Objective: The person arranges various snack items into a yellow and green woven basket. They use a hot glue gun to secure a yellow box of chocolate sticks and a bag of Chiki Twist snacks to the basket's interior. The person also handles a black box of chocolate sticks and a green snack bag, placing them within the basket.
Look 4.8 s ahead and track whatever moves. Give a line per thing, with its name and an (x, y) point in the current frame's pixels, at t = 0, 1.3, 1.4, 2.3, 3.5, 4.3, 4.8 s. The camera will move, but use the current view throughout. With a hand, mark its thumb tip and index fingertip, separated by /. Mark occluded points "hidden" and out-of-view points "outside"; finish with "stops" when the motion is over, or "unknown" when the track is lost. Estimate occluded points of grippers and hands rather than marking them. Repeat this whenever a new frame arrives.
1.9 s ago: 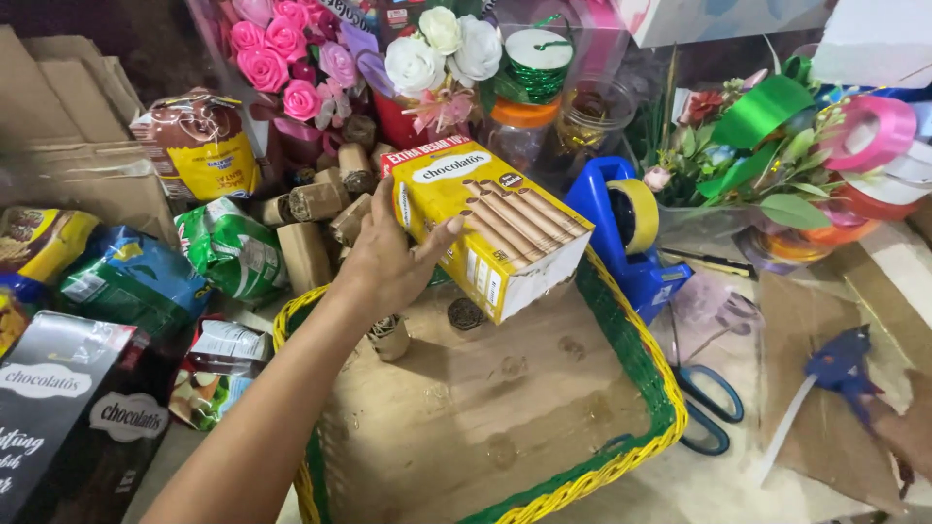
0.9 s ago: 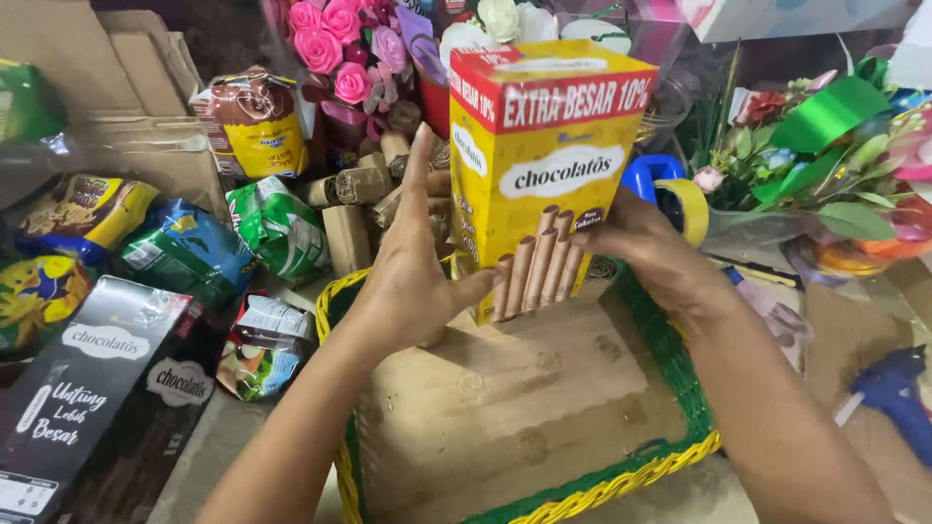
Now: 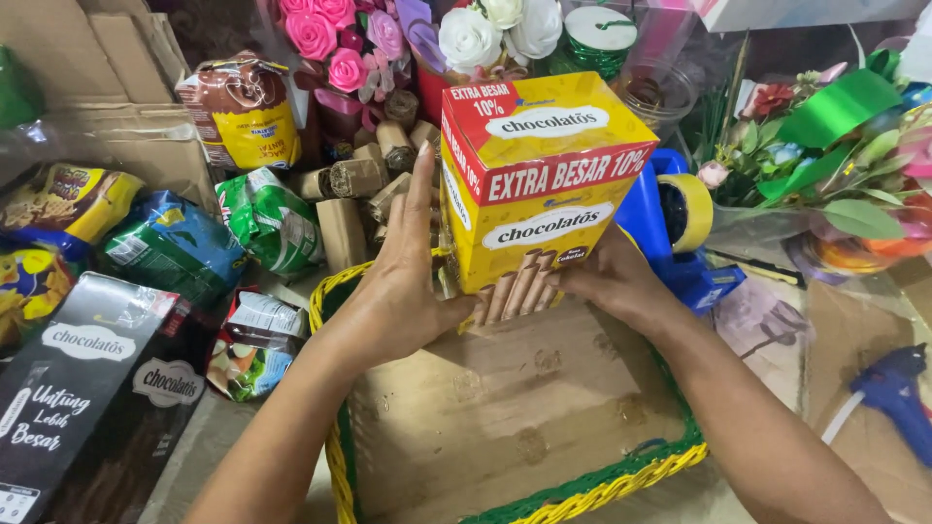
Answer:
yellow Chocolatos box: (536, 196) (529, 212) (529, 211) (526, 212) stops
right hand: (549, 276)/(542, 213) (549, 287)/(520, 243) (550, 290)/(526, 251) (546, 290)/(526, 243) (548, 292)/(526, 238) (547, 276)/(522, 241) (614, 162)/(626, 48)

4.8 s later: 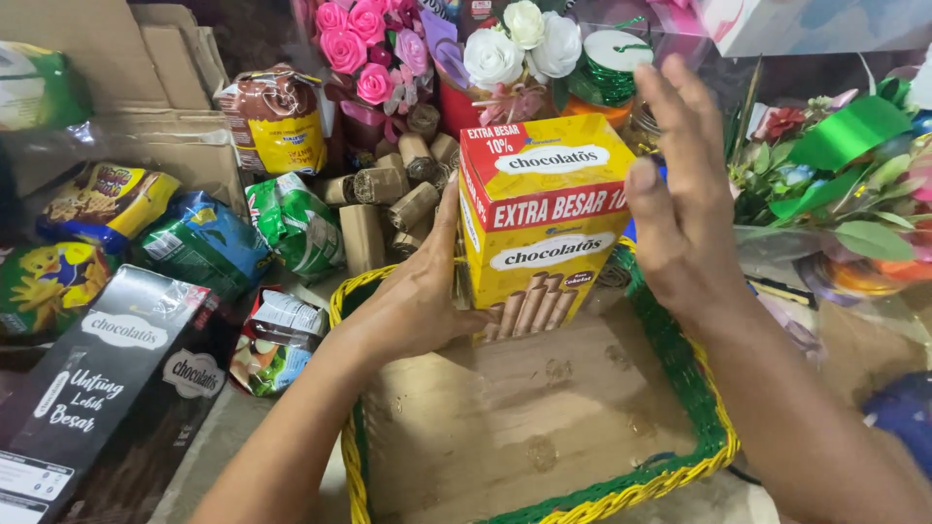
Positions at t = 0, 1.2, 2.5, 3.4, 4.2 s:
yellow Chocolatos box: (542, 226) (561, 230) stops
left hand: (486, 320)/(453, 174) (452, 232)/(460, 262) (459, 239)/(445, 276) (468, 248)/(461, 271) (467, 243)/(470, 259)
right hand: (637, 175)/(649, 71) (672, 196)/(620, 153) (661, 195)/(618, 146) (640, 193)/(621, 140) (663, 195)/(624, 143)

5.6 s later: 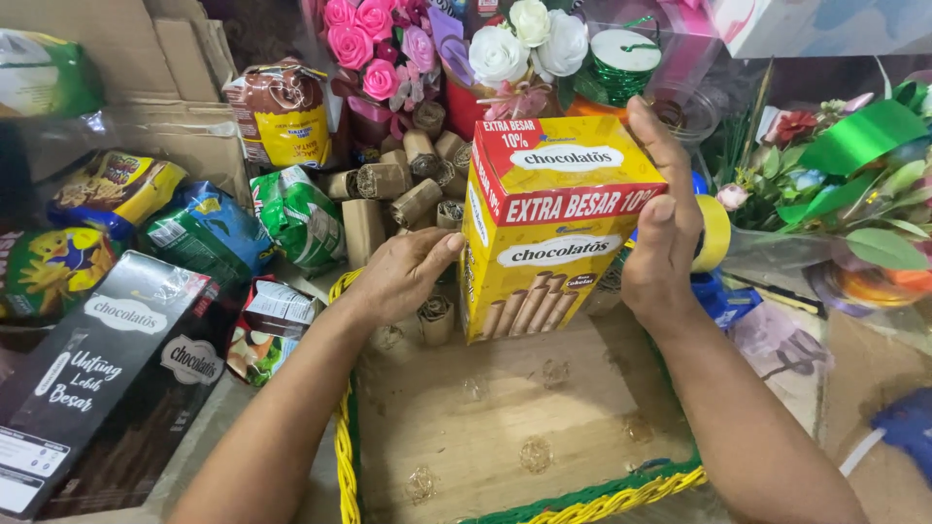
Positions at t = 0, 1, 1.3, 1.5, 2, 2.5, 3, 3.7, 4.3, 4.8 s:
left hand: (458, 235)/(469, 250) (455, 227)/(471, 247) (454, 232)/(468, 251) (452, 233)/(471, 248) (454, 238)/(464, 262) stops
right hand: (672, 204)/(635, 120) (682, 202)/(631, 136) (682, 205)/(636, 143) (686, 204)/(639, 144) (685, 209)/(637, 146) (684, 209)/(630, 144) (682, 206)/(629, 144) (675, 205)/(627, 140) (682, 208)/(631, 144) (683, 208)/(637, 139)

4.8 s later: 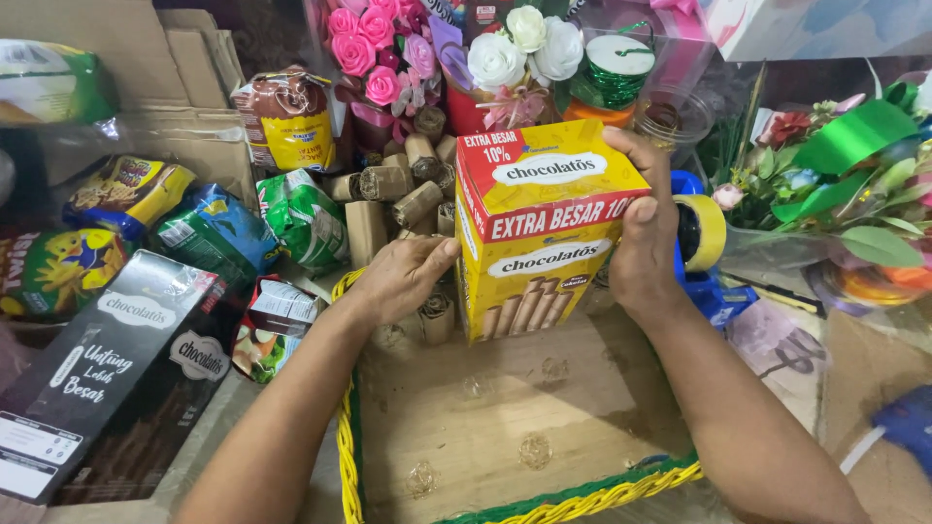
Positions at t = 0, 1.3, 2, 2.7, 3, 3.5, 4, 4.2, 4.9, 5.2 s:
left hand: (456, 241)/(460, 267) (444, 230)/(463, 242) (447, 232)/(460, 251) (444, 228)/(460, 249) (444, 229)/(459, 244) (443, 229)/(463, 235) (443, 226)/(465, 237) (445, 229)/(467, 241) (441, 227)/(463, 240) (386, 187)/(426, 165)
right hand: (672, 203)/(628, 138) (660, 208)/(626, 119) (651, 204)/(619, 116) (661, 196)/(628, 109) (660, 192)/(626, 110) (672, 192)/(635, 109) (689, 176)/(641, 103) (695, 178)/(651, 103) (685, 173)/(646, 103) (687, 185)/(654, 105)

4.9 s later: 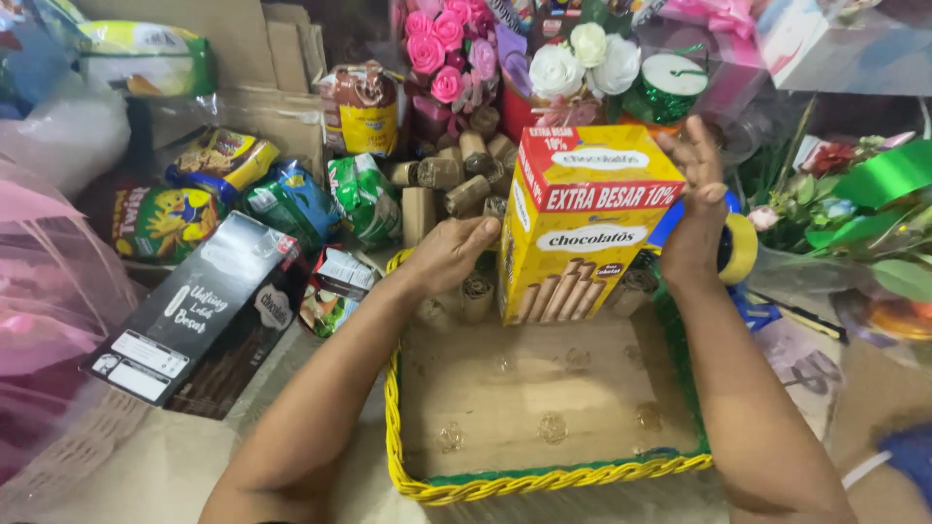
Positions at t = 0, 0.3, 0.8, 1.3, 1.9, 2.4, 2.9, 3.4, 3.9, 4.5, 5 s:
black Chocolatos box: (207, 314) (207, 314) (207, 314) (207, 314) (207, 314) (241, 307) (277, 168) (301, 132) (312, 129) (350, 167) (429, 194)
left hand: (494, 215)/(509, 229) (460, 176)/(491, 159) (323, 100)/(352, 82) (359, 164)/(328, 124) (296, 247)/(245, 170) (288, 254)/(246, 172) (201, 148)/(133, 48) (184, 87)/(201, 80) (166, 78)/(196, 51) (237, 108)/(259, 68) (386, 174)/(383, 126)
right hand: (724, 189)/(696, 121) (725, 200)/(703, 123) (725, 193)/(701, 124) (736, 185)/(708, 121) (720, 171)/(701, 120) (740, 174)/(708, 121) (727, 176)/(702, 122) (726, 178)/(705, 122) (729, 176)/(706, 122) (726, 163)/(701, 125) (726, 179)/(700, 123)

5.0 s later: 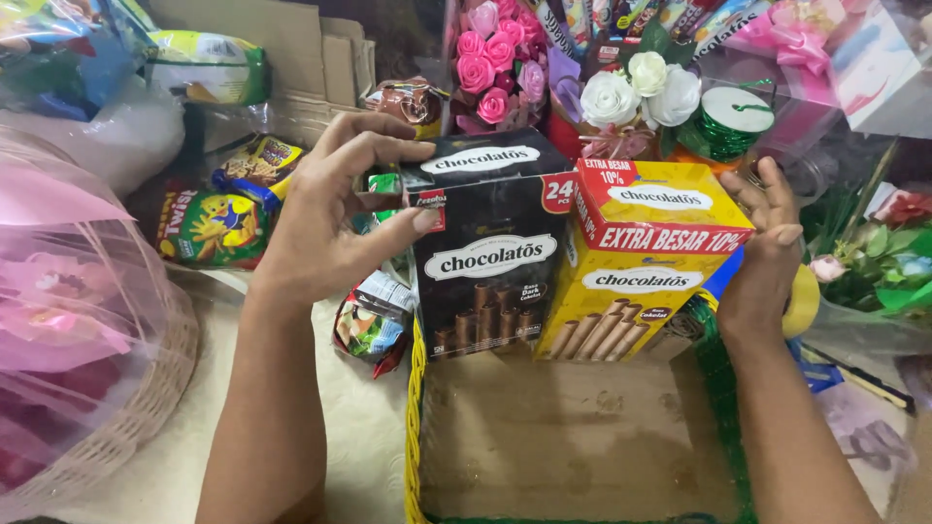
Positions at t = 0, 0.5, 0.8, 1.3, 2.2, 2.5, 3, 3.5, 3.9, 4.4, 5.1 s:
black Chocolatos box: (488, 247) (493, 250) (491, 250) (478, 237) (229, 81) (326, 84) (398, 124) (237, 75) (340, 85) (467, 186) (467, 186)
left hand: (433, 205)/(433, 155) (447, 243)/(450, 172) (443, 246)/(448, 170) (425, 236)/(427, 161) (115, 72)/(56, 38) (198, 76)/(178, 58) (298, 101)/(291, 99) (111, 77)/(142, 93) (205, 94)/(236, 106) (264, 118)/(250, 117) (258, 255)/(220, 164)
right hand: (798, 232)/(766, 165) (790, 236)/(760, 166) (782, 234)/(754, 167) (783, 234)/(752, 169) (767, 236)/(742, 171) (771, 234)/(743, 172) (769, 234)/(739, 173) (768, 234)/(738, 174) (742, 208)/(730, 176) (728, 205)/(724, 174) (716, 206)/(703, 203)

